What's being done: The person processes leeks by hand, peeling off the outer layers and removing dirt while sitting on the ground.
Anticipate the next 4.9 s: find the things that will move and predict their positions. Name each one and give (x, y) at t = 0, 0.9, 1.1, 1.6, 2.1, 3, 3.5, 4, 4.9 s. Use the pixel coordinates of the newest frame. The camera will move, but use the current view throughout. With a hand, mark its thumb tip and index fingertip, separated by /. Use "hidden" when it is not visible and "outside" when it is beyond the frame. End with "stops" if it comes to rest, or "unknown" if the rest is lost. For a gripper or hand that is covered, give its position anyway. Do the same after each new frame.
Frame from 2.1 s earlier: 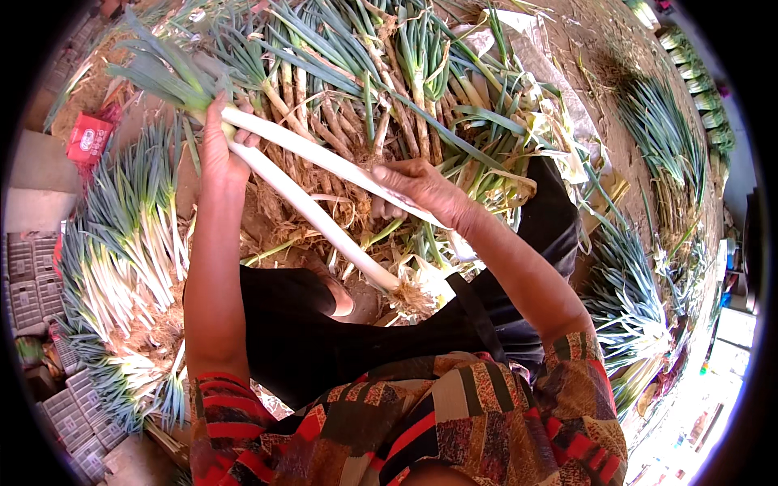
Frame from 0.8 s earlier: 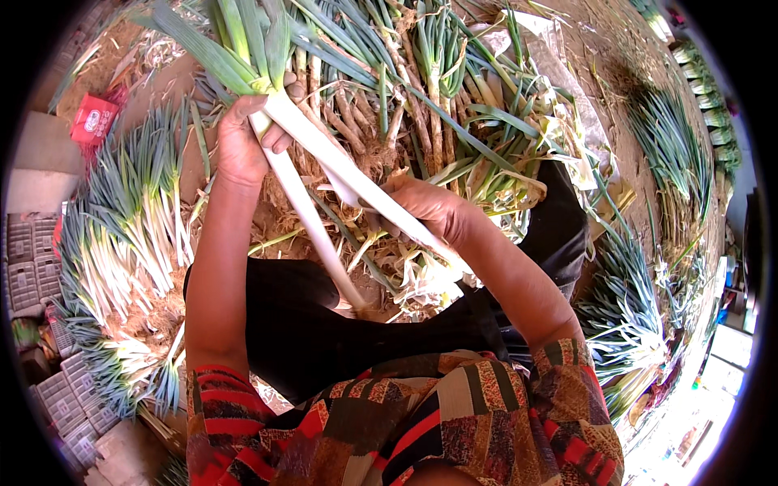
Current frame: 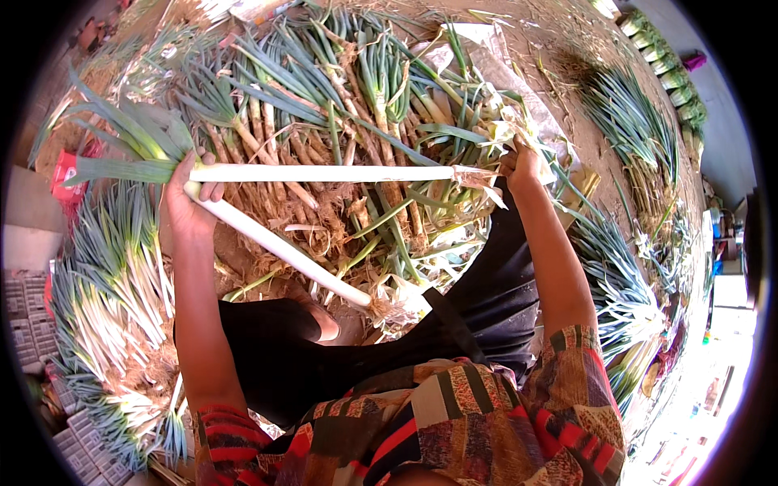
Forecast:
pair of white-stalked leeks: (261, 197) (175, 217) (195, 169) (249, 196) (257, 203) (257, 192) (257, 202) (254, 197) (261, 195)
left hand: (188, 155)/(200, 149) (136, 190)/(141, 188) (124, 190)/(128, 188) (174, 165)/(180, 165) (184, 157)/(193, 159) (197, 146)/(200, 155) (214, 153)/(222, 153) (210, 144)/(220, 142) (249, 151)/(249, 147)
right hand: (516, 136)/(510, 140) (632, 169)/(624, 174) (565, 176)/(574, 182) (381, 189)/(378, 167) (394, 192)/(389, 201) (370, 203)/(368, 200) (339, 214)/(337, 217) (335, 229)/(344, 225) (415, 169)/(413, 186)

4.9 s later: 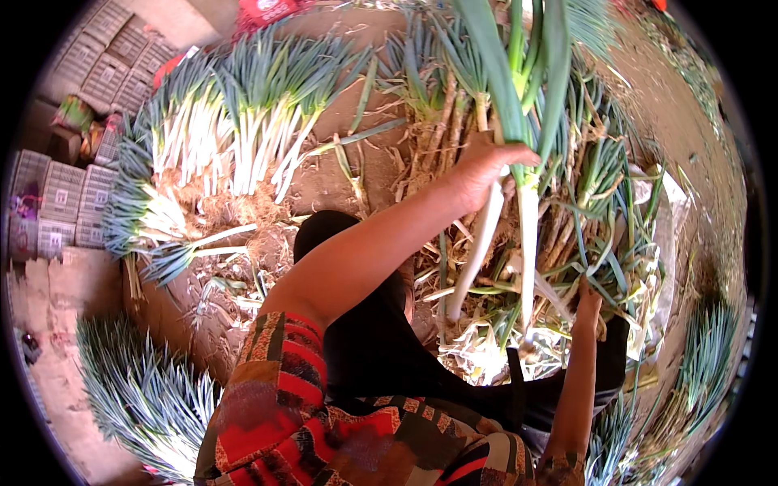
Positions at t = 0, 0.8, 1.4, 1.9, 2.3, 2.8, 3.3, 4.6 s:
pair of white-stalked leeks: (513, 200) (524, 212) (508, 215) (493, 200) (443, 160) (451, 156) (425, 151) (462, 156)
left hand: (540, 163)/(535, 156) (553, 192)/(547, 182) (541, 179)/(535, 176) (524, 163)/(512, 162) (427, 66)/(430, 74) (401, 58)/(406, 66) (372, 62)/(386, 63) (417, 73)/(434, 63)
right hand: (584, 273)/(571, 283) (529, 247)/(545, 237) (514, 249)/(529, 244) (490, 278)/(480, 273) (585, 333)/(588, 330) (572, 264)/(603, 245) (638, 329)/(635, 326) (554, 256)/(544, 255)

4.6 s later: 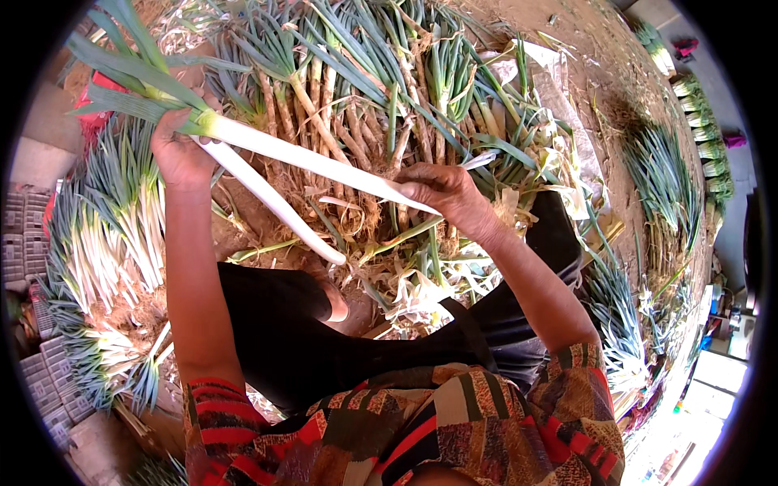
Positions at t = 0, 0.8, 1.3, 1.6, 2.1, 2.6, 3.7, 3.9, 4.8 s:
pair of white-stalked leeks: (253, 156) (243, 160) (284, 150) (335, 164) (462, 183) (446, 202) (437, 226) (333, 140) hidden
left hand: (182, 115)/(196, 92) (155, 130)/(166, 107) (236, 98)/(249, 92) (340, 119)/(341, 109) (432, 253)/(423, 251) (408, 314)/(400, 304) (428, 343)/(433, 334) (394, 341)/(385, 323) (373, 256)/(370, 234)
right hand: (406, 181)/(400, 186) (508, 189)/(508, 188) (352, 233)/(358, 180) (321, 246)/(322, 232) (458, 161)/(452, 162) (439, 177)/(433, 179) (435, 165)/(430, 168) (323, 138)/(320, 147) (372, 252)/(369, 251)

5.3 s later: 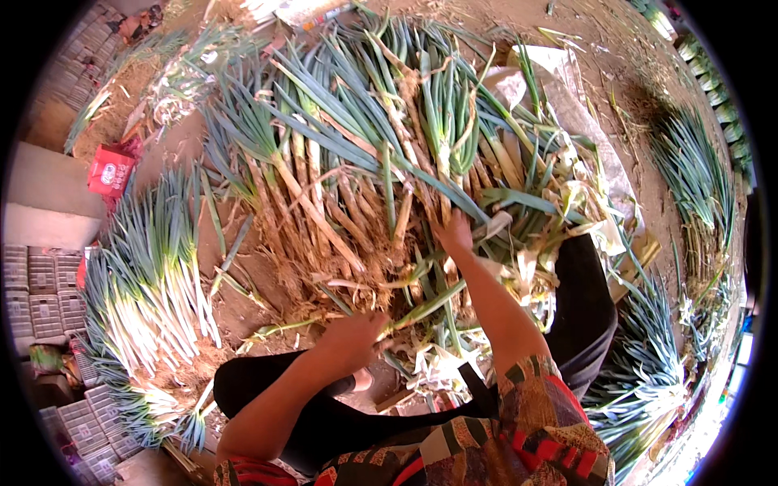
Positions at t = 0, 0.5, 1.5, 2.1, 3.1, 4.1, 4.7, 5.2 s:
single leek with green leaves: (444, 173) (412, 227) (297, 350) (319, 361) (359, 367) (331, 385) (295, 360) (311, 359)
left hand: (388, 348)/(382, 323) (372, 281)/(361, 269) (296, 246)/(297, 227) (342, 268)/(334, 247) (349, 290)/(343, 265) (339, 267)/(334, 259) (299, 275)/(300, 247) (288, 268)/(290, 241)
right hand: (432, 220)/(452, 213) (409, 303)/(424, 287) (336, 266)/(328, 257) (365, 277)/(351, 274) (374, 270)/(358, 276) (369, 303)/(368, 282) (331, 298)/(336, 270) (351, 276)/(344, 272)

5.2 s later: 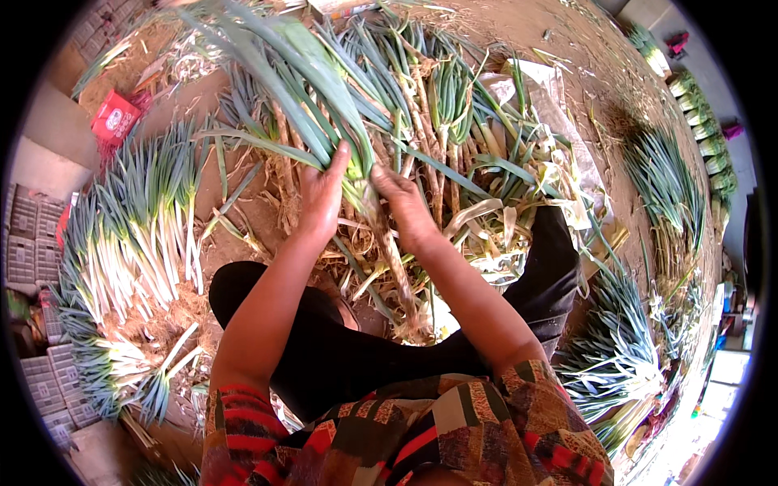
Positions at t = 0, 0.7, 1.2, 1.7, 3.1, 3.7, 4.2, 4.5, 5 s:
single leek with green leaves: (362, 192) (313, 156) (341, 151) (420, 152) (314, 162) (330, 180) (320, 174) (296, 180) (305, 186)
left hand: (343, 141)/(334, 139) (269, 144)/(287, 147) (305, 139)/(319, 146) (304, 141)/(318, 149) (279, 117)/(303, 121) (299, 127)/(316, 124) (257, 132)/(285, 139) (218, 159)/(244, 153) (221, 172)/(243, 164)
right hand: (382, 169)/(371, 175) (467, 175)/(465, 181) (340, 163)/(356, 148) (427, 116)/(417, 131) (356, 195)/(352, 206) (355, 190)/(346, 201) (425, 167)/(417, 171) (518, 161)/(515, 167) (612, 187)/(610, 183)

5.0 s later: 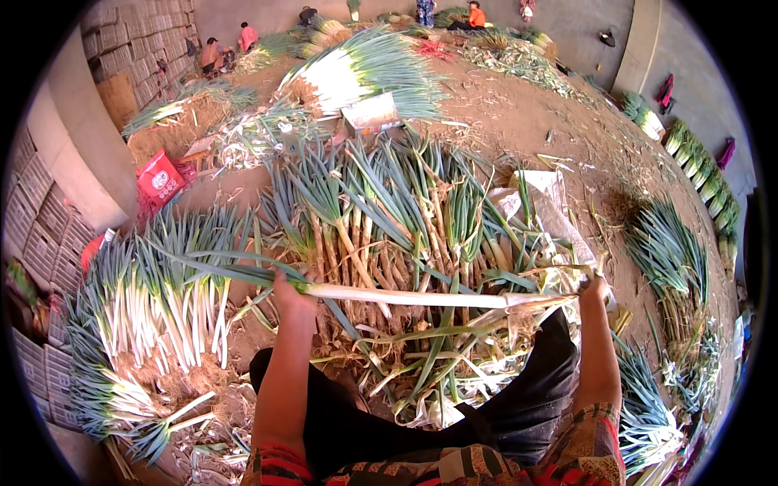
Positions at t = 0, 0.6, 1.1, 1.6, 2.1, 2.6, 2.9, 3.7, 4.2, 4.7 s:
single leek with green leaves: (340, 293) (313, 272) (339, 286) (346, 291) (349, 288) (317, 279) (305, 276) (389, 273) (413, 276) (375, 277)
left hand: (272, 269)/(291, 266) (253, 241)/(272, 239) (287, 237)/(306, 245) (309, 246)/(321, 251) (314, 242)/(332, 253) (258, 235)/(275, 251) (237, 231)/(258, 246) (392, 277)/(390, 278) (382, 264)/(378, 270) (382, 261)/(373, 266)
right hand: (611, 278)/(609, 274) (492, 295)/(504, 276) (388, 314)/(383, 319) (398, 321)/(394, 319) (401, 318)/(397, 319) (492, 290)/(486, 294) (531, 300)/(538, 294) (402, 286)/(387, 297) (420, 290)/(406, 307) (401, 323)/(391, 335)

